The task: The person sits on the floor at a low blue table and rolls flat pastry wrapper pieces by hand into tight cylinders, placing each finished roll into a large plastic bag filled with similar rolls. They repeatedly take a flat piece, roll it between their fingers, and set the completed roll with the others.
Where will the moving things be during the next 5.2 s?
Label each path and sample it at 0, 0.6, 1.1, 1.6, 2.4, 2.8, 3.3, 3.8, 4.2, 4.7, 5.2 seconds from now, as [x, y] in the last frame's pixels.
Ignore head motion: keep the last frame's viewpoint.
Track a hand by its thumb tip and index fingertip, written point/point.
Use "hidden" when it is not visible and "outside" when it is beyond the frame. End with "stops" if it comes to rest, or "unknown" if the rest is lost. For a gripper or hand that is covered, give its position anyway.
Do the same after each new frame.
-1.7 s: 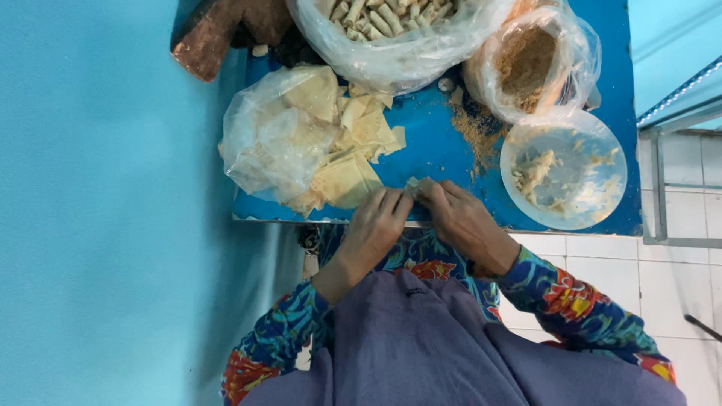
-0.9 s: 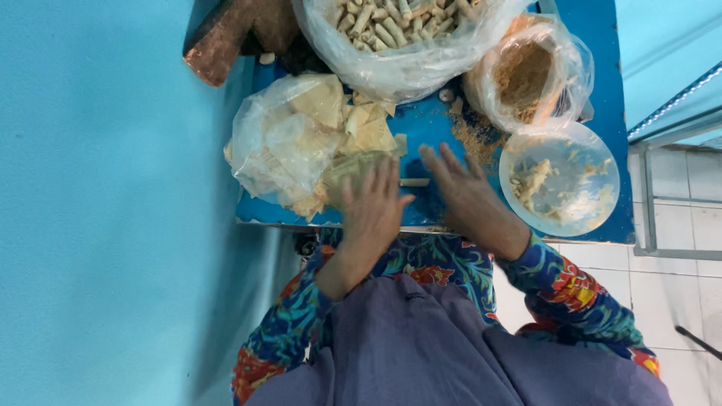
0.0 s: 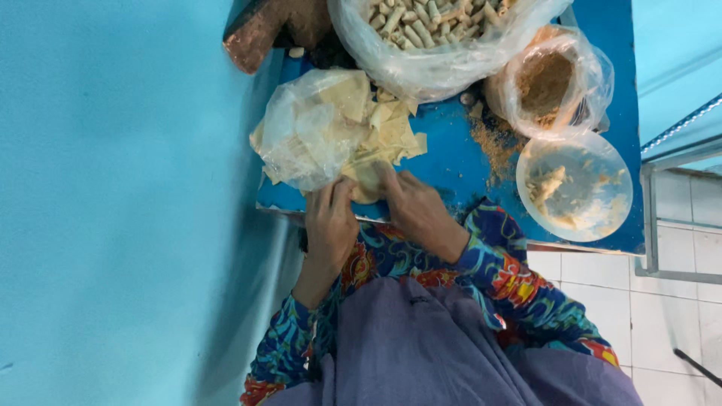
pale pastry wrapper piece: [368, 179] [382, 181] [384, 182] [440, 154] [430, 213] [430, 213] [430, 213] [430, 215] [435, 214] [437, 210] [439, 210]
left hand: [348, 192]/[351, 183] [373, 183]/[373, 178] [368, 181]/[371, 171] [345, 178]/[352, 168] [455, 250]/[453, 234] [514, 216]/[509, 207] [548, 219]/[538, 211] [416, 228]/[418, 218] [413, 217]/[408, 210] [409, 209]/[406, 197] [409, 215]/[414, 199]
right hand: [384, 198]/[379, 165] [391, 194]/[391, 157] [402, 179]/[402, 146] [460, 163]/[472, 125] [605, 219]/[572, 191] [571, 220]/[540, 191] [603, 201]/[576, 185] [462, 218]/[438, 194] [473, 206]/[468, 191] [514, 79]/[517, 55] [500, 130]/[512, 117]

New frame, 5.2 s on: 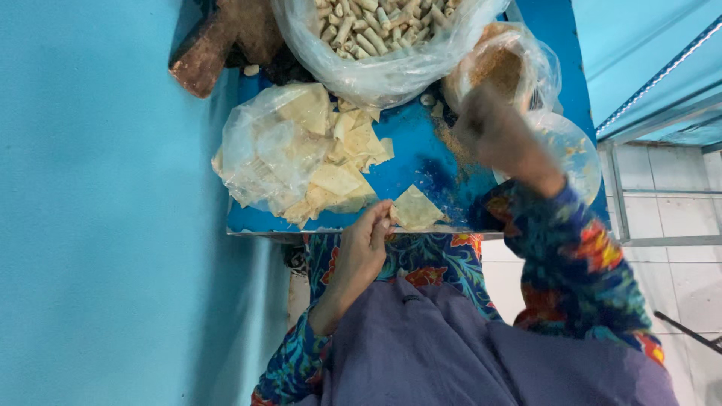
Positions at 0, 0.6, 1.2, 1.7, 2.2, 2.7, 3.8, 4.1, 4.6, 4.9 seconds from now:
left hand: [384, 220]/[388, 203] [387, 217]/[386, 199] [390, 223]/[391, 196] [394, 220]/[394, 194] [398, 222]/[393, 193] [397, 219]/[391, 190] [397, 222]/[396, 203] [387, 232]/[399, 213] [397, 233]/[404, 217] [399, 226]/[402, 214]
right hand: [461, 126]/[471, 112] [436, 222]/[433, 205] [433, 211]/[436, 192] [434, 209]/[435, 189] [435, 212]/[432, 190] [432, 236]/[412, 207] [409, 223]/[414, 190] [423, 224]/[425, 190] [427, 240]/[419, 203] [419, 235]/[413, 195]

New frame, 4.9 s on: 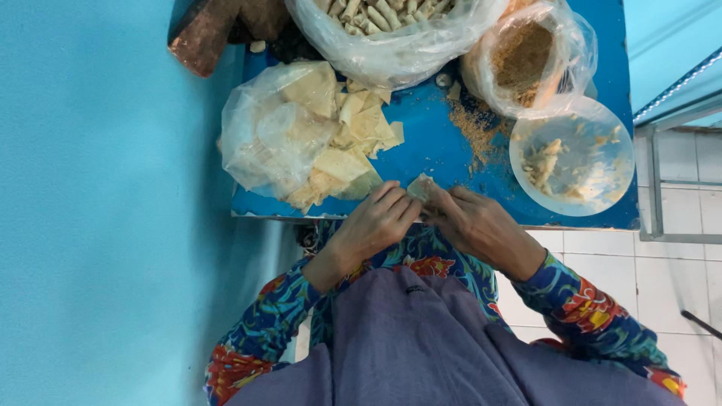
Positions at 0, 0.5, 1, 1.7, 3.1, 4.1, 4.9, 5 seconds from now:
pale pastry wrapper piece: [420, 194] [419, 191] [419, 198] [420, 189] [414, 176] hidden hidden hidden
pale pastry wrapper piece: hidden hidden hidden hidden hidden [368, 166] [419, 172] [420, 167]
left hand: [410, 212]/[414, 199] [405, 208]/[415, 200] [411, 194]/[410, 199] [406, 198]/[409, 192] [368, 193]/[355, 159] [355, 182]/[338, 165] [415, 175]/[404, 142] [412, 168]/[409, 147]
right hand: [430, 223]/[425, 181] [436, 204]/[423, 164] [426, 201]/[416, 158] [436, 196]/[428, 159] [438, 193]/[416, 152] [389, 164]/[385, 115] [434, 175]/[437, 118] [437, 167]/[442, 112]

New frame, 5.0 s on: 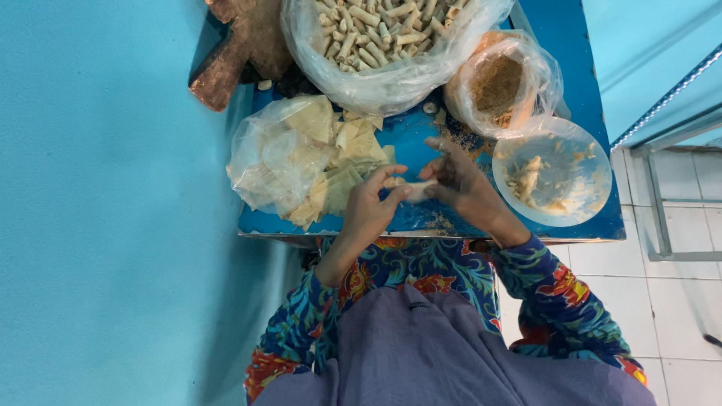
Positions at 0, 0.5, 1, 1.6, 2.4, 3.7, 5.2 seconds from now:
pale pastry wrapper piece: [414, 189] [414, 197] [415, 211] [417, 208] [419, 207] [419, 206] [412, 204]
left hand: [407, 191]/[403, 171] [393, 219]/[408, 209] [399, 232]/[412, 222] [399, 226]/[409, 220] [399, 220]/[390, 211] [409, 229]/[414, 216] [407, 202]/[403, 203]
right hand: [429, 189]/[431, 138] [453, 215]/[436, 194] [435, 203]/[401, 188] [495, 94]/[492, 86] [447, 148]/[452, 134] [440, 211]/[431, 180] [418, 200]/[404, 167]

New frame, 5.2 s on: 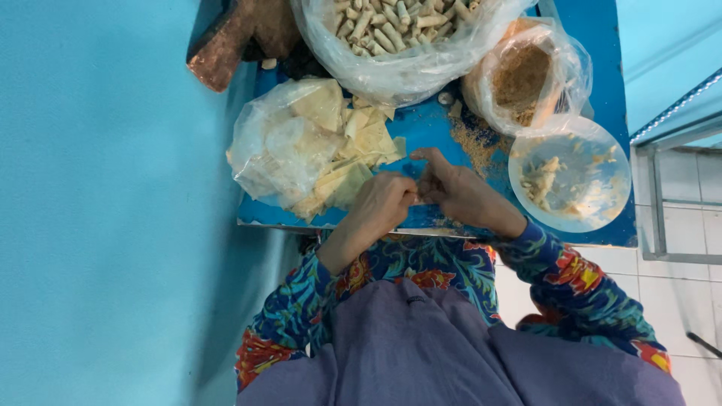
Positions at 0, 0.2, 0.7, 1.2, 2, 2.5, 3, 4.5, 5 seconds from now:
pale pastry wrapper piece: [419, 196] [421, 189] [418, 194] [419, 180] [424, 146] hidden hidden hidden hidden
pale pastry wrapper piece: hidden hidden hidden hidden [356, 185] [377, 193] [405, 186] [413, 198] [422, 195]
left hand: [413, 193]/[409, 194] [408, 200]/[411, 193] [405, 220]/[412, 203] [417, 197]/[403, 161] [351, 194]/[344, 191] [374, 190]/[370, 177] [386, 182]/[391, 170] [525, 217]/[534, 207] [426, 238]/[421, 207]
right hand: [427, 193]/[414, 157] [431, 202]/[423, 169] [429, 211]/[422, 177] [433, 211]/[424, 155] [375, 202]/[360, 165] [412, 166]/[407, 136] [420, 186]/[419, 143] [591, 196]/[569, 186] [452, 212]/[432, 183]

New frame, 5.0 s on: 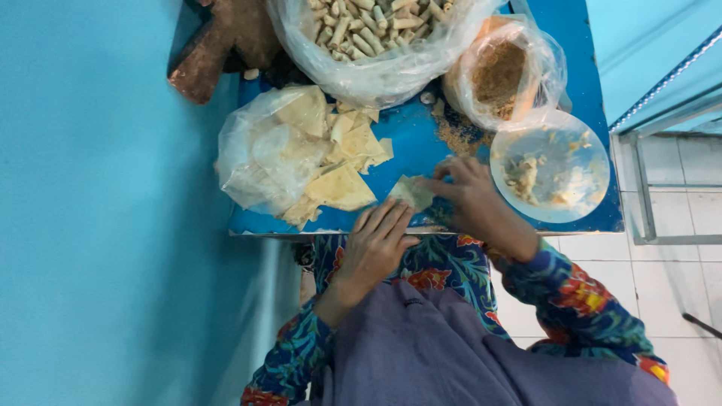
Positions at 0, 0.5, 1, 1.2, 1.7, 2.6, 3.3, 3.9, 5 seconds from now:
left hand: [418, 238]/[411, 207] [411, 233]/[410, 210] [404, 227]/[410, 208] [395, 224]/[401, 208] [392, 209]/[383, 205] [410, 220]/[409, 202] [395, 203]/[397, 198] [398, 196]/[395, 197] [391, 217]/[395, 196]
right hand: [441, 211]/[419, 183] [442, 184]/[435, 176] [465, 70]/[481, 34] [466, 75]/[482, 25] [420, 168]/[423, 147] [433, 189]/[433, 164] [411, 197]/[405, 170] [411, 200]/[407, 170] [427, 210]/[411, 181]

